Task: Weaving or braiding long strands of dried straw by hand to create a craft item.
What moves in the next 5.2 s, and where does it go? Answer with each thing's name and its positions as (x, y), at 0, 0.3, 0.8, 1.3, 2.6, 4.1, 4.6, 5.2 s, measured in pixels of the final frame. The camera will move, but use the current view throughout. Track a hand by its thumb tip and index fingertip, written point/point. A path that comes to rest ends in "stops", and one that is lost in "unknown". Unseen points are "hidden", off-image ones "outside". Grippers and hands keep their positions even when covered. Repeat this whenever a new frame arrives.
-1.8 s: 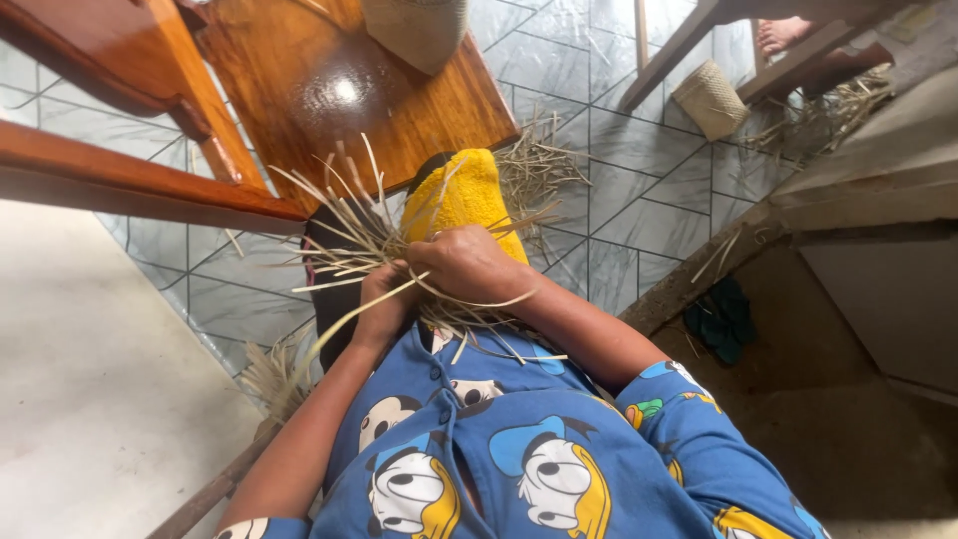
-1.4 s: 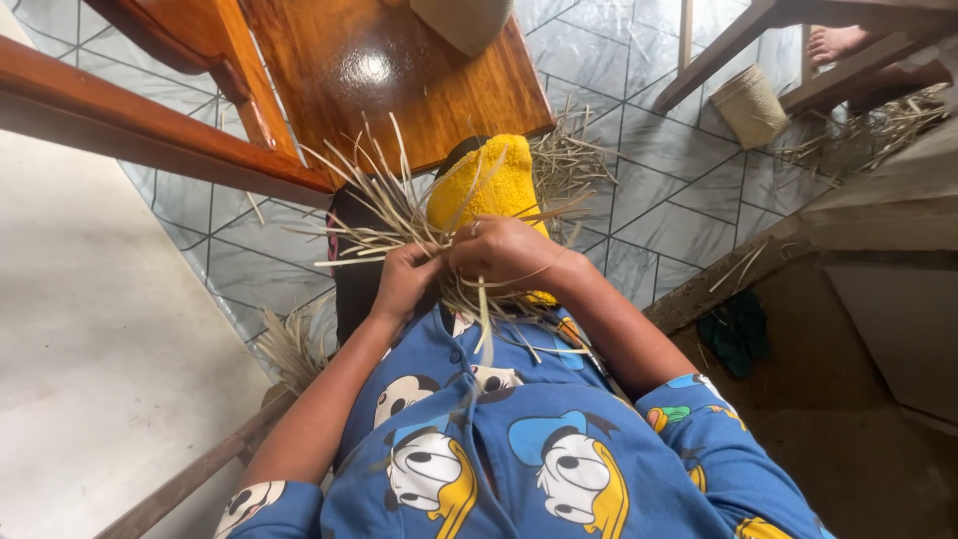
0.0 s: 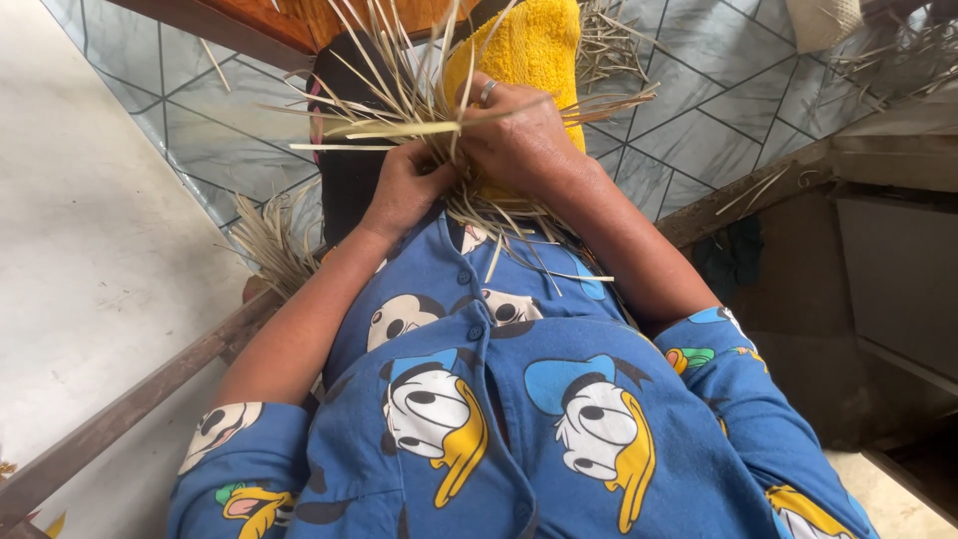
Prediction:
partly woven bunch of dried straw: (452, 141) (454, 147) (462, 124) (437, 128) (449, 146) (470, 142) (459, 144) (458, 143)
left hand: (465, 165)/(464, 166) (462, 154)/(460, 157) (441, 162)/(477, 139) (444, 160)/(445, 156) (458, 175)/(458, 171) (471, 155)/(450, 154) (474, 152)/(461, 157) (472, 157)/(468, 164)
right hand: (455, 121)/(476, 137) (468, 192)/(480, 202) (488, 123)/(487, 116) (468, 149)/(441, 108) (460, 162)/(467, 153) (472, 197)/(473, 190) (475, 209)/(475, 209) (474, 142)/(470, 136)

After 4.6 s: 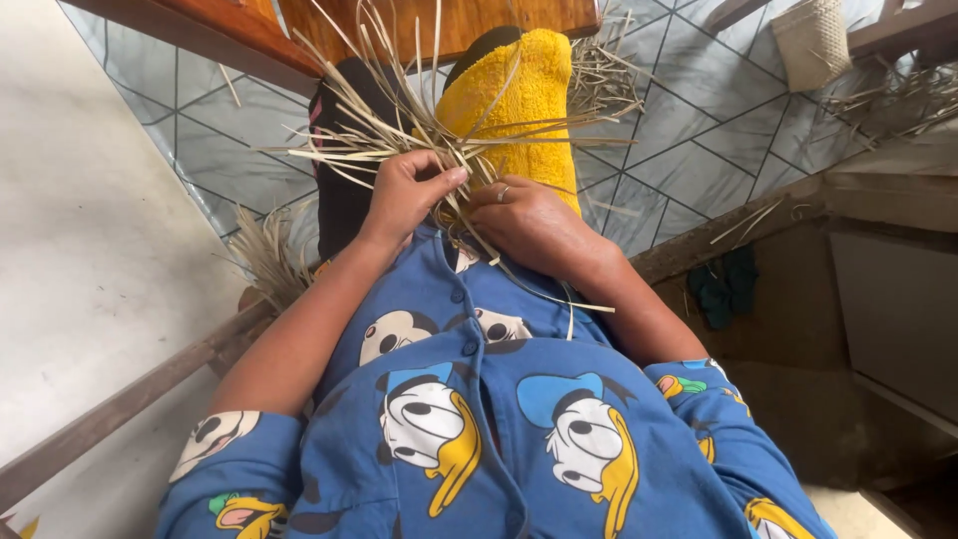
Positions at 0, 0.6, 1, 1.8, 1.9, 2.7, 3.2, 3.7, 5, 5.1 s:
left hand: (471, 173)/(459, 176) (469, 177)/(464, 184) (468, 183)/(470, 184) (460, 174)/(450, 184) (450, 174)/(446, 187) (457, 193)/(457, 185) (456, 183)/(458, 180) (459, 185)/(460, 187) (475, 189)/(472, 193) (468, 191)/(459, 195)
right hand: (470, 227)/(470, 228) (472, 163)/(468, 157) (472, 171)/(467, 166) (394, 271)/(403, 262) (398, 271)/(402, 261) (473, 170)/(469, 163) (452, 178)/(451, 180) (444, 179)/(445, 175) (454, 175)/(450, 166) (456, 181)/(453, 175)

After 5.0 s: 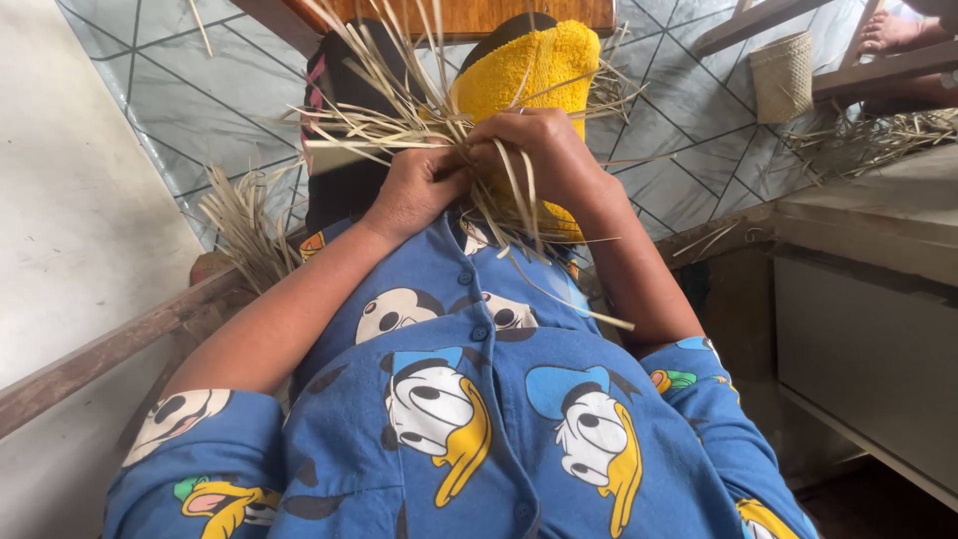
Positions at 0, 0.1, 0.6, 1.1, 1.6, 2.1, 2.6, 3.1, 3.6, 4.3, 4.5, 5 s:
left hand: (483, 176)/(479, 180) (476, 177)/(465, 180) (473, 168)/(471, 173) (484, 178)/(483, 183) (482, 162)/(479, 165) (473, 154)/(457, 172) (483, 169)/(472, 167) (483, 163)/(477, 176) (481, 161)/(468, 174) (480, 141)/(472, 146) (476, 149)/(468, 148) (477, 143)/(466, 134)
right hand: (471, 158)/(468, 147) (471, 164)/(469, 157) (478, 172)/(475, 169) (477, 149)/(469, 141) (482, 175)/(482, 175) (485, 160)/(492, 164) (462, 128)/(470, 143) (476, 147)/(482, 147) (477, 152)/(490, 152) (469, 214)/(466, 200) (455, 214)/(463, 206) (479, 144)/(474, 133)

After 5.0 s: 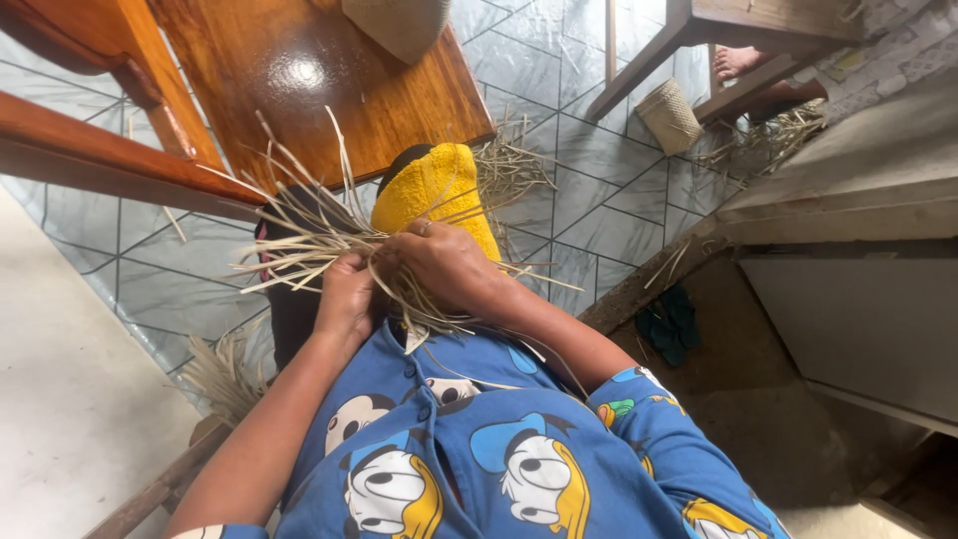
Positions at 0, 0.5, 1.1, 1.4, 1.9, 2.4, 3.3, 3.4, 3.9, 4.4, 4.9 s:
left hand: (402, 252)/(392, 247) (396, 250)/(391, 243) (407, 258)/(395, 270) (371, 245)/(385, 275) (380, 282)/(389, 275) (384, 271)/(389, 272) (402, 279)/(407, 273) (404, 278)/(405, 274) (405, 279)/(405, 275) (400, 275)/(403, 275) (406, 280)/(406, 278)
right hand: (397, 254)/(391, 247) (402, 264)/(399, 253) (365, 354)/(354, 355) (358, 351)/(350, 349) (366, 306)/(360, 306) (431, 180)/(430, 185) (402, 252)/(363, 242) (403, 252)/(359, 240) (408, 248)/(410, 243) (386, 277)/(395, 272) (395, 285)/(394, 283)

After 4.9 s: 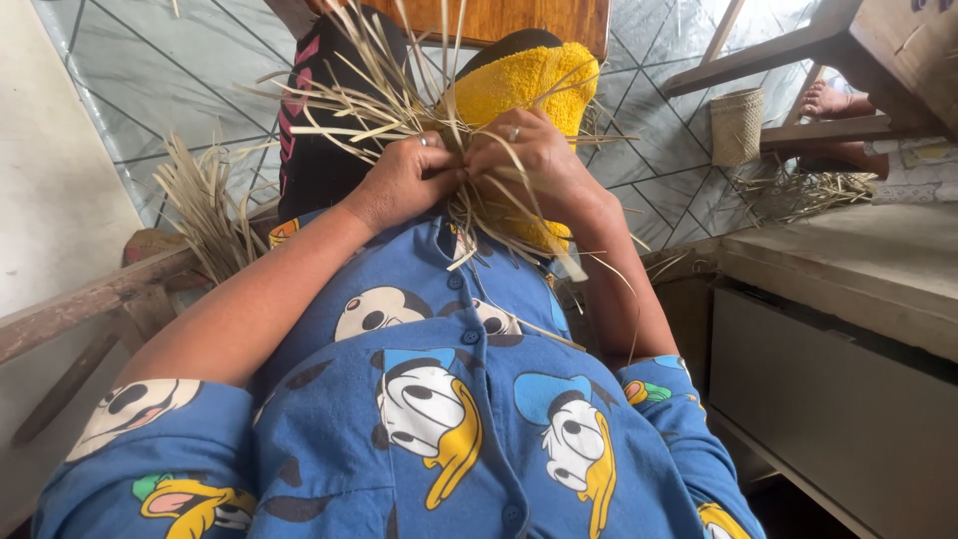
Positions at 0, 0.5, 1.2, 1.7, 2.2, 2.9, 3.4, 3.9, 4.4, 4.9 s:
left hand: (465, 177)/(465, 175) (472, 166)/(474, 167) (462, 155)/(461, 153) (459, 155)/(455, 156) (437, 154)/(439, 161) (463, 158)/(457, 161) (466, 152)/(457, 160) (461, 158)/(454, 166) (472, 164)/(457, 175) (466, 152)/(462, 171)
right hand: (468, 180)/(468, 177) (479, 186)/(471, 180) (473, 166)/(467, 165) (468, 164)/(456, 162) (460, 164)/(455, 157) (460, 151)/(475, 142) (477, 136)/(475, 140) (465, 130)/(482, 117) (454, 134)/(455, 134) (473, 152)/(472, 145)

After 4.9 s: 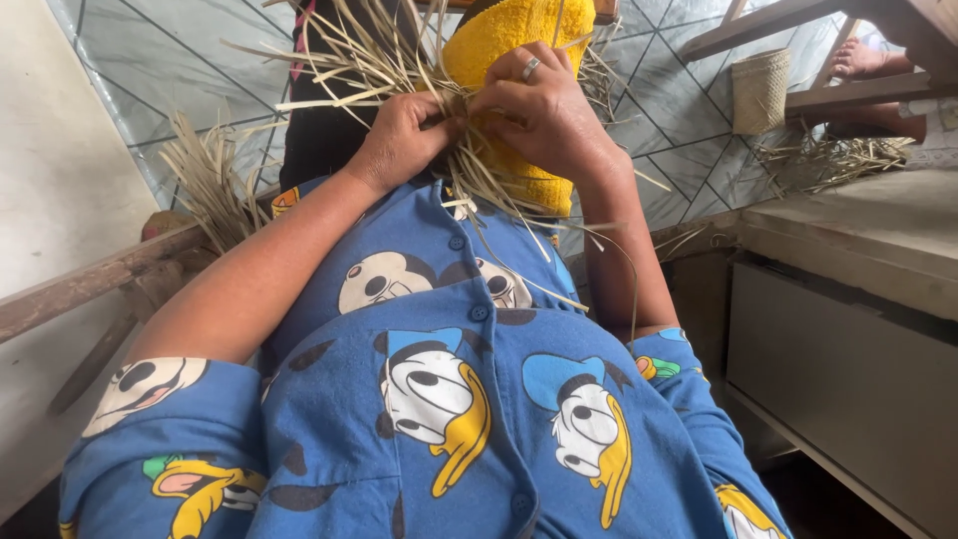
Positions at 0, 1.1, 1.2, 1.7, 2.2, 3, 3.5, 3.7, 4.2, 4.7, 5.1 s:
left hand: (469, 119)/(465, 139) (468, 127)/(471, 135) (459, 126)/(453, 145) (474, 124)/(482, 132) (484, 119)/(460, 133) (435, 123)/(446, 127) (448, 132)/(461, 130) (453, 131)/(459, 130) (461, 130)/(457, 139) (458, 125)/(466, 133) (458, 130)/(451, 141)
right hand: (476, 119)/(474, 112) (453, 74)/(467, 73) (479, 54)/(493, 60) (487, 107)/(497, 111) (432, 202)/(437, 205) (518, 96)/(515, 71) (460, 106)/(460, 111) (448, 121)/(470, 122) (452, 109)/(459, 119) (472, 149)/(472, 137) (483, 146)/(476, 135)

